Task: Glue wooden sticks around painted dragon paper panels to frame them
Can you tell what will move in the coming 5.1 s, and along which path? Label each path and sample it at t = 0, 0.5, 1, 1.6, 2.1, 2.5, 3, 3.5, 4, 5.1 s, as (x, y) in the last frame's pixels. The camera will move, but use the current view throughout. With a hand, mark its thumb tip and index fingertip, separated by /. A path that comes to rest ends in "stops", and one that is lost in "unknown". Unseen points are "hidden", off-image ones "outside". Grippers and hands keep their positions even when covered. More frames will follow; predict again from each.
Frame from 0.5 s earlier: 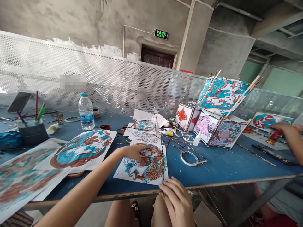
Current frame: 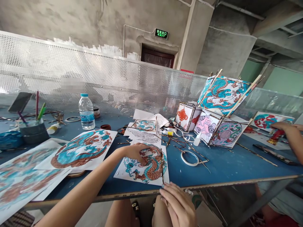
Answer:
left hand: (145, 165)/(151, 147) (145, 166)/(151, 147) (145, 165)/(151, 147) (145, 166)/(152, 147) (145, 166)/(151, 147) (145, 166)/(151, 147) (145, 166)/(151, 146) (145, 166)/(151, 146) (145, 166)/(152, 147) (144, 144)/(147, 138)
right hand: (168, 198)/(160, 189) (169, 188)/(161, 181) (167, 183)/(160, 177) (164, 188)/(163, 190) (165, 190)/(162, 192) (168, 192)/(162, 193) (179, 200)/(174, 178) (161, 167)/(161, 146) (160, 165)/(161, 144) (159, 166)/(159, 142)

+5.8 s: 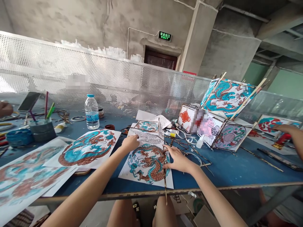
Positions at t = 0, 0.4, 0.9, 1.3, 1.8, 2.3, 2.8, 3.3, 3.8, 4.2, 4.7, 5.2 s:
square paper with painted brown and teal dragon: (148, 165) (148, 165) (148, 164) (155, 162) stops
thin mottled wooden stick: (165, 175) (174, 171) (174, 171) (174, 171) (174, 171) (174, 171) (174, 171) (173, 172) (174, 171) (174, 171) (175, 174) (175, 174)
right hand: (162, 167)/(162, 145) (172, 168)/(167, 157) (173, 189)/(171, 188) (184, 185)/(178, 181) (183, 194)/(175, 183) (184, 176)/(178, 173) (175, 172)/(172, 170) (174, 156)/(170, 154) (173, 149)/(168, 148) (172, 148)/(168, 146) (175, 145)/(171, 144) (207, 153)/(206, 152)

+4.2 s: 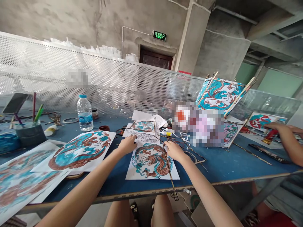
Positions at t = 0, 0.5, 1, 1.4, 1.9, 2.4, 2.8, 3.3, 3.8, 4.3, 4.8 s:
thin mottled wooden stick: hidden hidden hidden hidden hidden hidden hidden hidden hidden (174, 135) (160, 130)
left hand: (136, 144)/(137, 138) (135, 144)/(136, 138) (134, 143)/(137, 138) (134, 143)/(136, 138) (134, 143)/(136, 138) (136, 146)/(140, 141) (138, 150)/(142, 139) (138, 146)/(140, 138) (135, 143)/(137, 136) (135, 143)/(136, 136) (141, 138)/(142, 133)
right hand: (168, 147)/(164, 146) (171, 145)/(167, 144) (202, 151)/(201, 150) (204, 156)/(203, 158) (210, 151)/(205, 154) (166, 140)/(169, 141) (169, 129)/(168, 133) (162, 137)/(163, 135) (161, 139)/(161, 140) (179, 133)/(177, 132) (163, 130)/(164, 127)

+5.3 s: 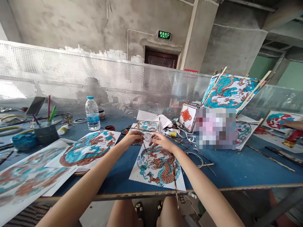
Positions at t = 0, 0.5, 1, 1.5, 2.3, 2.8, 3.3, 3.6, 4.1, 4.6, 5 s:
thin mottled wooden stick: (144, 145) (138, 157) (139, 156) (139, 158) (136, 162) stops
left hand: (145, 138)/(144, 136) (145, 153)/(144, 149) (147, 147)/(146, 146) (125, 192)/(131, 177) (120, 211)/(130, 193) (121, 207)/(132, 189) (123, 205)/(133, 190) (127, 204)/(133, 188) (123, 203)/(130, 186) (124, 199)/(129, 183) (126, 196)/(130, 180)
right hand: (151, 140)/(152, 139) (154, 139)/(150, 139) (154, 137)/(150, 137) (149, 142)/(144, 142) (149, 148)/(145, 147) (151, 149)/(142, 149) (150, 152)/(139, 155) (149, 153)/(139, 155) (149, 153)/(139, 154) (149, 153)/(140, 154) (149, 153)/(140, 152)

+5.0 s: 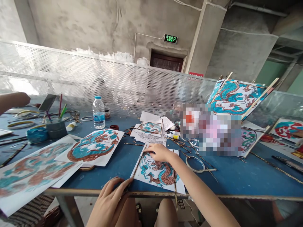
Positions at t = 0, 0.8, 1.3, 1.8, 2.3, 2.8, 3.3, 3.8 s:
left hand: (127, 194)/(132, 179) (126, 192)/(133, 174) (127, 192)/(134, 174) (127, 191)/(134, 173) (127, 191)/(134, 174) (128, 191)/(134, 175) (127, 183)/(132, 164) (133, 147)/(129, 147)
right hand: (151, 153)/(142, 152) (150, 154)/(142, 150) (150, 153)/(143, 150) (149, 153)/(143, 149) (150, 153)/(143, 150) (149, 153)/(142, 150) (158, 142)/(154, 136) (168, 142)/(169, 142)

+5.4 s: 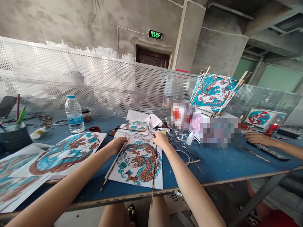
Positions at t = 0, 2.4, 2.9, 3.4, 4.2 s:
thin mottled wooden stick: (114, 164) (116, 170) stops
thin wooden stick: hidden hidden hidden (179, 128) (144, 138)
left hand: (128, 140)/(130, 143) (127, 141)/(126, 136) (127, 141)/(126, 136) (132, 134)/(137, 132) (128, 140)/(128, 137)

